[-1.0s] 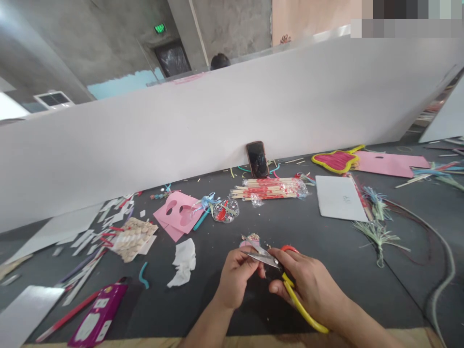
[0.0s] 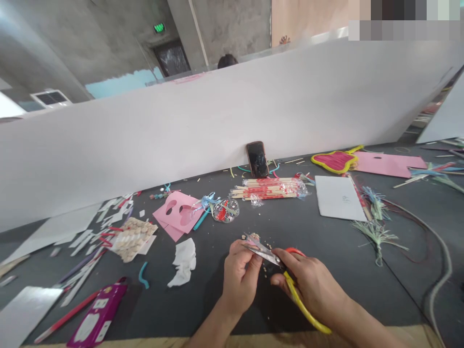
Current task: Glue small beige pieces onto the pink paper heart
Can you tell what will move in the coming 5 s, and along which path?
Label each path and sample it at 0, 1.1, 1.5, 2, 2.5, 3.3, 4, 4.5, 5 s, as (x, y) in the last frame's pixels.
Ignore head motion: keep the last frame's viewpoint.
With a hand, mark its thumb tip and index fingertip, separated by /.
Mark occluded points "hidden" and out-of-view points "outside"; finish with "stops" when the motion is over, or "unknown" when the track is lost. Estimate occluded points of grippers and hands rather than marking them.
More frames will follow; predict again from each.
scissors with yellow and red handles: (284, 271) (284, 267) (285, 272) (285, 268) (318, 231) (286, 263) (286, 269) (284, 265) (286, 270)
small beige wooden stick: (256, 253) hidden hidden (256, 251) (250, 241) (254, 248) (253, 251) stops
left hand: (259, 251)/(267, 262) (263, 253)/(265, 267) (265, 259)/(263, 277) (257, 249)/(264, 256) (251, 242)/(257, 238) (256, 245)/(259, 252) (256, 248)/(260, 255) (255, 247)/(260, 254) (258, 249)/(263, 264)
right hand: (273, 273)/(273, 255) (270, 290)/(270, 247) (272, 281)/(269, 254) (273, 273)/(273, 252) (304, 229)/(305, 219) (274, 279)/(273, 243) (274, 268)/(279, 260) (269, 279)/(272, 248) (274, 272)/(274, 255)

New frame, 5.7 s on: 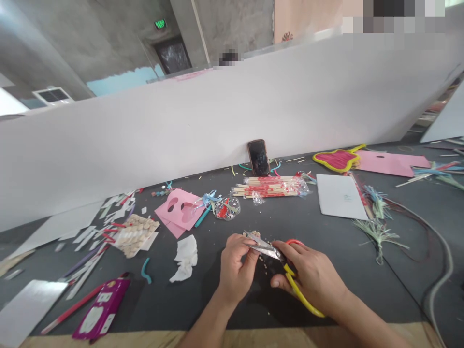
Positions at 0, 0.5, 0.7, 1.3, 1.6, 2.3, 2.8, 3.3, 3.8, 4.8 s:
left hand: (257, 245)/(262, 252) (257, 247)/(262, 253) (257, 245)/(260, 250) (257, 246)/(263, 253) (257, 248)/(262, 254) (261, 248)/(265, 259) (260, 247)/(263, 252) (260, 247)/(265, 254) (260, 248)/(264, 256) (260, 248)/(264, 262)
right hand: (270, 278)/(273, 246) (276, 268)/(277, 256) (275, 266)/(276, 252) (274, 270)/(275, 250) (276, 266)/(277, 255) (273, 275)/(272, 248) (274, 266)/(274, 252) (269, 283)/(272, 242) (273, 271)/(274, 254) (274, 271)/(272, 252)

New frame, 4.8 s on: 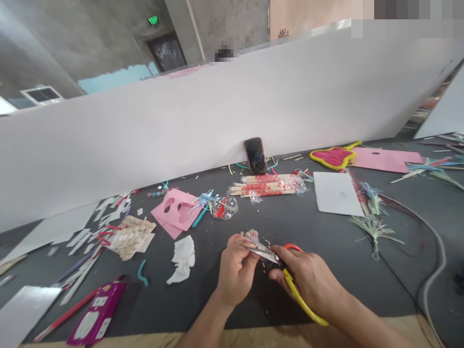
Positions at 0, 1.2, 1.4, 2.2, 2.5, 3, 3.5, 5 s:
left hand: (258, 248)/(262, 261) (260, 247)/(263, 261) (260, 247)/(263, 264) (260, 249)/(263, 260) (260, 249)/(262, 262) (261, 249)/(265, 263) (260, 251)/(263, 270) (262, 249)/(264, 265)
right hand: (272, 270)/(271, 251) (271, 273)/(270, 253) (272, 269)/(273, 257) (275, 270)/(277, 263) (275, 270)/(279, 265) (268, 288)/(271, 245) (270, 276)/(275, 268) (273, 270)/(279, 266)

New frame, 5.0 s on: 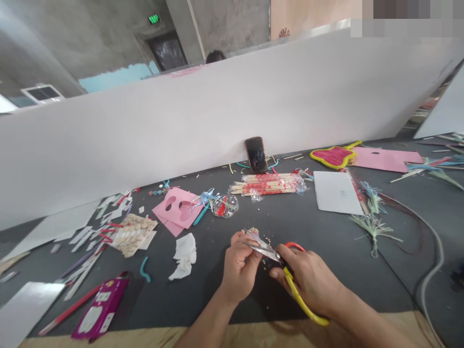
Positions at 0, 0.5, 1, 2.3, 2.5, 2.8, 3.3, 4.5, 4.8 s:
right hand: (273, 267)/(279, 263) (276, 270)/(283, 267) (277, 269)/(284, 269) (273, 266)/(280, 264) (273, 266)/(281, 266) (274, 269)/(281, 266) (269, 274)/(275, 258) (268, 274)/(278, 266) (270, 271)/(273, 250)

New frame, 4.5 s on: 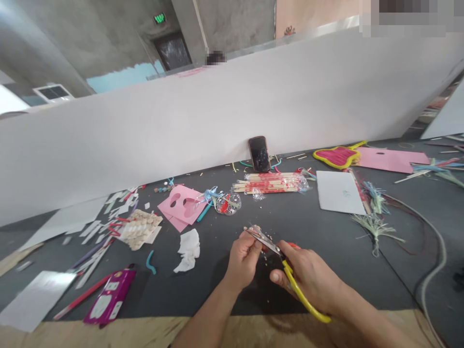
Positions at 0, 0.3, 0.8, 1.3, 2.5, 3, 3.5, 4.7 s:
scissors with yellow and red handles: (284, 259) (284, 255) (274, 257) (270, 261) (278, 225) (278, 225) (278, 225) (306, 230)
small beige wooden stick: (256, 242) (255, 242) (252, 235) (250, 233) (225, 217) (223, 216) (225, 215) (248, 231)
left hand: (261, 237)/(267, 252) (260, 237)/(267, 253) (255, 233)/(263, 246) (253, 232)/(259, 245) (224, 216)/(233, 222) (222, 214)/(231, 221) (225, 213)/(234, 217) (250, 229)/(253, 229)
right hand: (269, 269)/(279, 261) (271, 266)/(275, 246) (266, 256)/(275, 261) (261, 254)/(271, 267) (251, 206)/(246, 205) unknown

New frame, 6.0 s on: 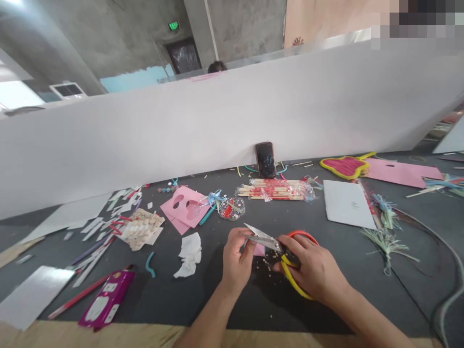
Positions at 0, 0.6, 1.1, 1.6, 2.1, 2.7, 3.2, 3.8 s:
left hand: (253, 237)/(256, 239) (252, 237)/(254, 239) (255, 238)/(258, 243) (253, 237)/(256, 239) (257, 242)/(260, 246) (258, 241)/(262, 247) (255, 240)/(258, 245) (258, 239)/(262, 246)
right hand: (277, 262)/(277, 240) (276, 263)/(275, 239) (277, 263)/(276, 241) (274, 267)/(276, 240) (274, 270)/(274, 242) (275, 266)/(274, 247) (272, 270)/(274, 243) (275, 265)/(275, 250)

